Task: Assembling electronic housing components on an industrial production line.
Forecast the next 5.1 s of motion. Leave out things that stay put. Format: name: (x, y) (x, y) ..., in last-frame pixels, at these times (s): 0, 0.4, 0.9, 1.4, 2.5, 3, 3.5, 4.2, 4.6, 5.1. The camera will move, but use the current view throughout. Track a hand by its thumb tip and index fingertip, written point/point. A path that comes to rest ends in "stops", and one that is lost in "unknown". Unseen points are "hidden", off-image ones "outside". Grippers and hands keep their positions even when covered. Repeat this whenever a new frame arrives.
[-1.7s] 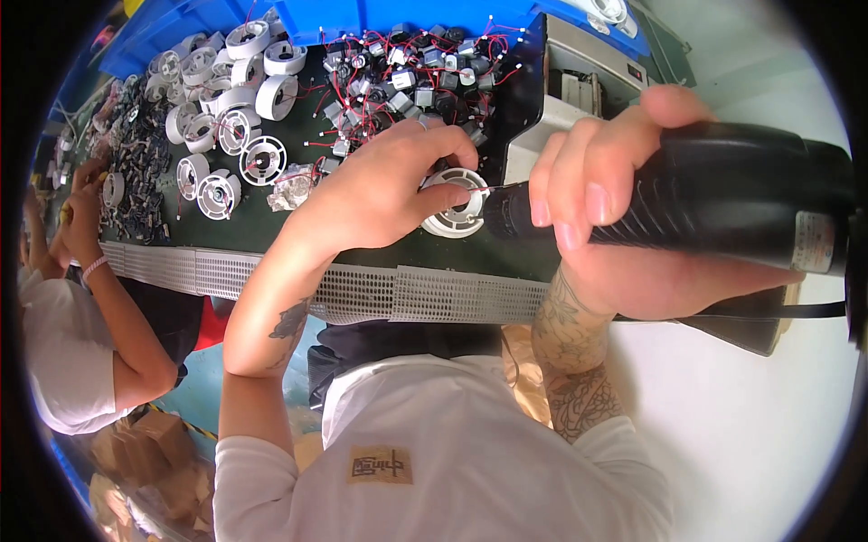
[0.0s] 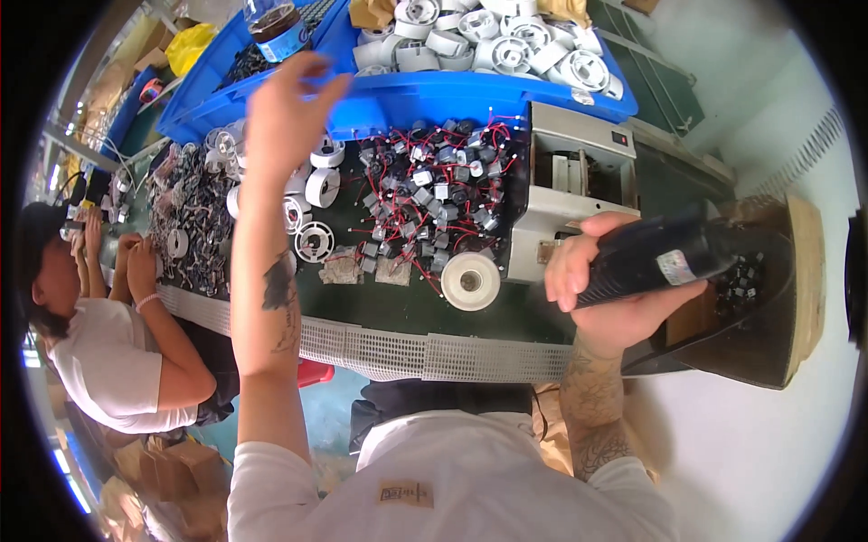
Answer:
black electric screwdriver: (643, 260) (623, 248) (643, 262) (631, 250) (704, 266) (687, 272) (653, 287) (584, 250) (591, 247) (658, 254)
white round plastic housing: hidden (443, 37) (473, 281) (471, 285) (476, 284) (475, 285) (469, 283) (455, 284) stops
left hand: (342, 83)/(322, 65) (451, 43)/(433, 27) (476, 309)/(487, 248) (418, 182)/(431, 147) (470, 267)/(453, 258) (467, 270)/(451, 262) (471, 268)/(456, 261) (471, 273)/(462, 254) (472, 272)/(463, 253) (472, 267)/(470, 254)
right hand: (717, 297)/(590, 221) (692, 271)/(564, 215) (717, 295)/(589, 219) (701, 276)/(567, 212) (763, 340)/(681, 196) (755, 343)/(663, 205) (785, 358)/(611, 155) (749, 320)/(495, 162) (725, 305)/(499, 183) (757, 307)/(633, 180)

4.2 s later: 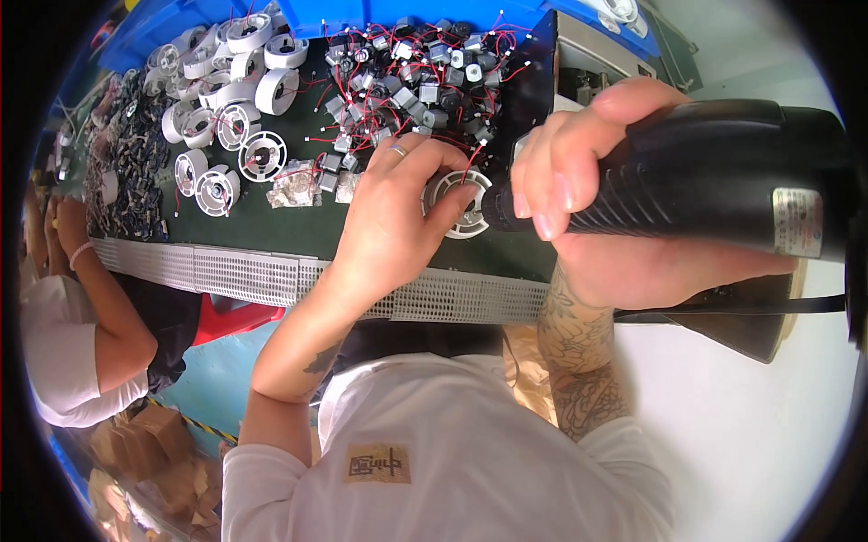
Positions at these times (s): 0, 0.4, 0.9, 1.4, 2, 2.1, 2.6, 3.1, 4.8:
black electric screwdriver: (685, 179) (680, 178) (716, 206) (703, 204) (680, 173) (685, 181) (701, 201) (701, 191) (735, 225)
white round plastic housing: hidden hidden hidden hidden outside outside (453, 199) (450, 202) (449, 205)
small motor with red wires: hidden hidden hidden hidden hidden hidden hidden (431, 72) (458, 204)
left hand: (467, 193)/(459, 170) (469, 192)/(462, 168) (471, 186)/(472, 170) outside outside outside (496, 239)/(484, 153) (440, 84)/(411, 78) (458, 197)/(451, 168)
right hand: (807, 299)/(609, 33) (780, 278)/(591, 66) (785, 286)/(718, 120) (755, 258)/(664, 139) (738, 217)/(620, 110) (743, 225)/(633, 115) (759, 256)/(669, 132) (754, 239)/(651, 123) (773, 311)/(728, 157)

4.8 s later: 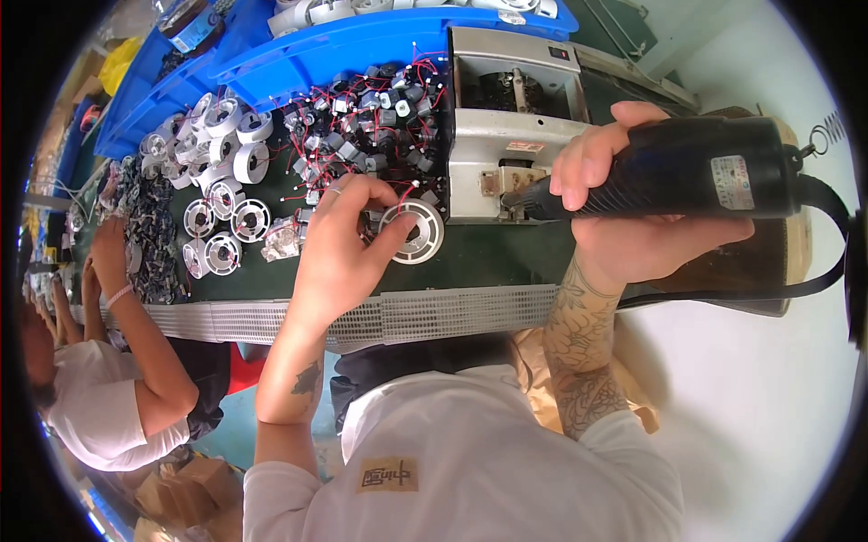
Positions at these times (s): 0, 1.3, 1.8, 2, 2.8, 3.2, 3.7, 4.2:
black electric screwdriver: (667, 171) (642, 178) (534, 137) (516, 138) (644, 173) (599, 165) (575, 147) (611, 163)
white round plastic housing: (411, 232) (421, 227) (422, 226) (422, 226) (356, 190) hidden hidden hidden
small motor with red wires: (410, 230) (417, 226) (417, 227) (416, 227) (347, 192) hidden hidden hidden
left hand: (408, 224)/(397, 199) (417, 217)/(416, 192) (422, 220)/(418, 199) (423, 220)/(420, 199) (324, 183)/(319, 171) (257, 36)/(243, 28) outside (406, 163)/(390, 164)
right hand: (752, 253)/(626, 101) (773, 230)/(558, 106) (756, 253)/(384, 114) (753, 242)/(360, 148) (762, 241)/(587, 82) (692, 203)/(525, 131) (662, 172)/(499, 121) (705, 196)/(534, 112)

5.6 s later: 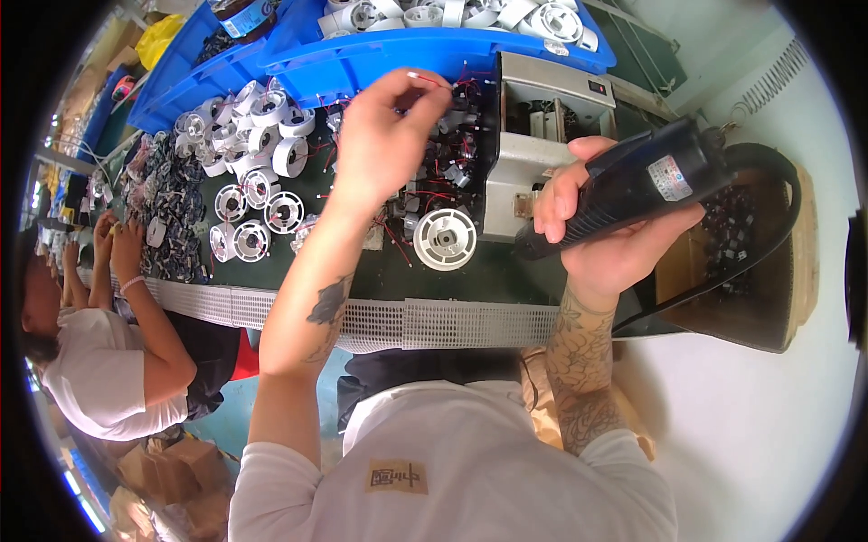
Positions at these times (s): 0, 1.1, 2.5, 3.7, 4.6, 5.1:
black electric screwdriver: (629, 187) (678, 212) (629, 199) (623, 192) (621, 184) (630, 188)
white round plastic housing: hidden hidden hidden (399, 40) (446, 240) (446, 240)
small motor with red wires: (414, 100) (446, 237) (443, 240) hidden hidden hidden
small motor with red wires: hidden hidden hidden hidden (437, 117) (411, 105)
left hand: (447, 98)/(446, 97) (442, 232)/(442, 211) (428, 230)/(427, 212) (370, 35)/(367, 21) (450, 122)/(440, 106) (433, 97)/(436, 98)
right hand: (710, 220)/(575, 140) (757, 290)/(647, 143) (752, 248)/(569, 109) (702, 225)/(565, 142) (699, 216)/(559, 141) (704, 225)/(562, 143)

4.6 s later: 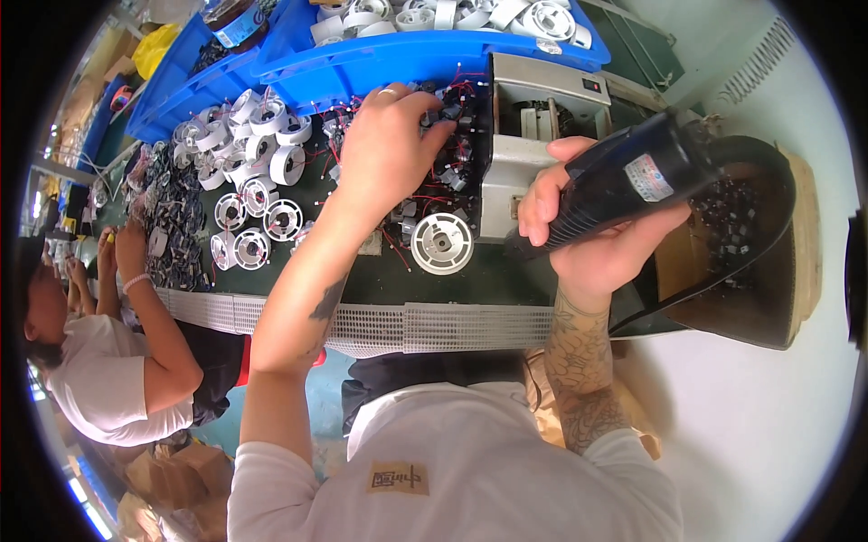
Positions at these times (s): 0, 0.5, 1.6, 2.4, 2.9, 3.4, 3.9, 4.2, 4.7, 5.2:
black electric screwdriver: (617, 184) (626, 188) (686, 213) (662, 215) (579, 178) (567, 183) (655, 204) (619, 197) (618, 184) (624, 198)
white round plastic housing: (441, 244) (441, 244) (441, 244) (448, 243) (445, 245) (444, 247) (248, 139) (214, 163) stops
white round plastic housing: hidden hidden hidden hidden hidden hidden hidden (323, 30) (361, 11) (445, 247)
small motor with red wires: (431, 121) (405, 110) (443, 242) (449, 242) (446, 245) (442, 246) (244, 140) (214, 163) stops
left hand: (444, 126)/(434, 109) (426, 102)/(429, 102) (441, 231)/(457, 223) (449, 235)/(446, 213) (454, 237)/(449, 215) (446, 239)/(449, 211) (237, 137)/(234, 137) (328, 31)/(322, 7) (363, 20)/(345, 5) (442, 272)/(440, 212)
right hand: (698, 214)/(552, 142) (703, 224)/(555, 144) (764, 291)/(650, 137) (785, 295)/(596, 119) (746, 256)/(457, 124) (714, 245)/(470, 135) (743, 258)/(610, 144) (701, 227)/(551, 159) (697, 213)/(552, 148) (717, 238)/(566, 144)

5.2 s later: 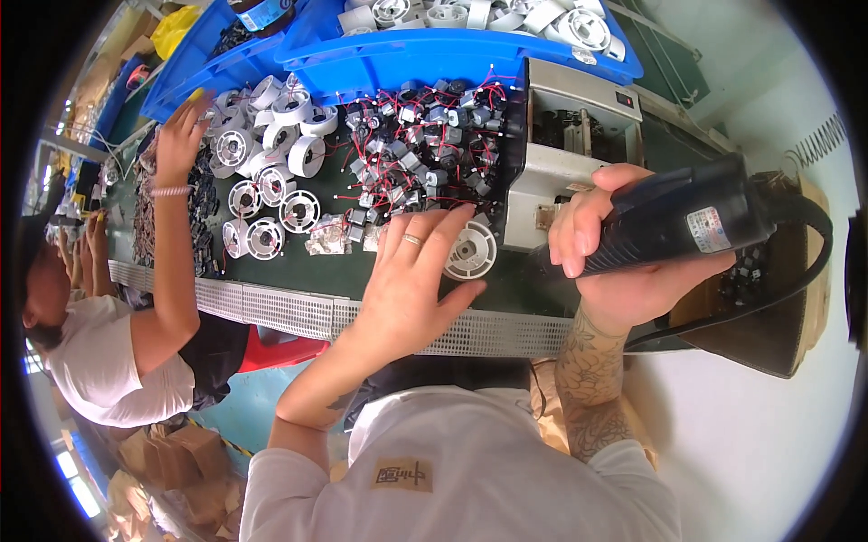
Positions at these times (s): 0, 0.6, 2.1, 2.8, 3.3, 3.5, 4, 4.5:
black electric screwdriver: (656, 221) (660, 210) (704, 237) (666, 206) (619, 185) (623, 178) (689, 231) (633, 200)
white round plastic housing: (467, 251) (462, 248) (466, 246) (467, 247) (465, 248) (468, 247) (388, 203) hidden
small motor with red wires: hidden (402, 189) (467, 244) (468, 245) (467, 248) (470, 247) (386, 203) hidden
left hand: (462, 276)/(466, 216) (409, 183)/(419, 167) (463, 237)/(448, 219) (470, 239)/(456, 214) (470, 239)/(460, 217) (472, 237)/(462, 214) (365, 181)/(360, 175) (396, 8)/outside
right hand: (739, 268)/(605, 161) (734, 256)/(596, 160) (769, 327)/(682, 164) (799, 314)/(572, 80) (767, 279)/(505, 132) (752, 249)/(508, 128) (778, 305)/(664, 143) (711, 235)/(570, 164)

